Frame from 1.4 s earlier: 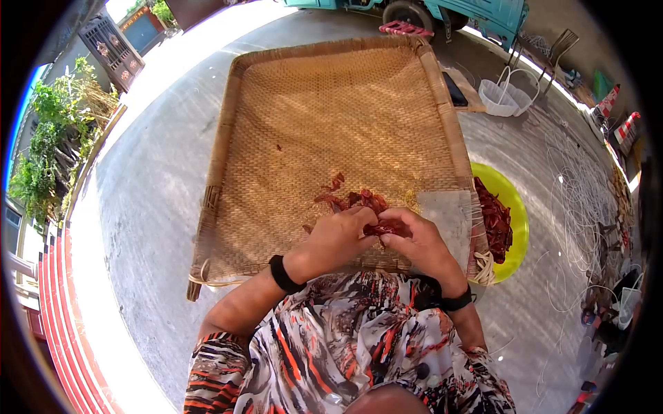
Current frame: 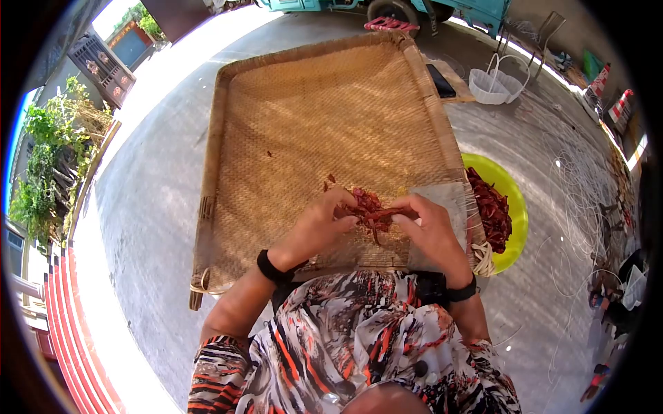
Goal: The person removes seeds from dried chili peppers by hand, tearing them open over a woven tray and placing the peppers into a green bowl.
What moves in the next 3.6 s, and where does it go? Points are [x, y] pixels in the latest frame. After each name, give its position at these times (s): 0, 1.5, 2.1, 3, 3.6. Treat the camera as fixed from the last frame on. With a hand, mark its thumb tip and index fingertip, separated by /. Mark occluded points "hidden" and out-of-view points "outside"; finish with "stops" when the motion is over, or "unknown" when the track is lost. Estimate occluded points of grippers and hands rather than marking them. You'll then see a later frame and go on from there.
dried red chili pepper: [377, 213] [355, 202] [387, 214] [479, 201] [467, 199]
left hand: [353, 218]/[352, 207] [343, 202]/[342, 196] [393, 221]/[395, 201] [356, 193]/[356, 186] [368, 203]/[374, 190]
right hand: [396, 218]/[395, 205] [433, 217]/[434, 202] [395, 216]/[388, 203] [470, 202]/[476, 186] [468, 202]/[471, 190]

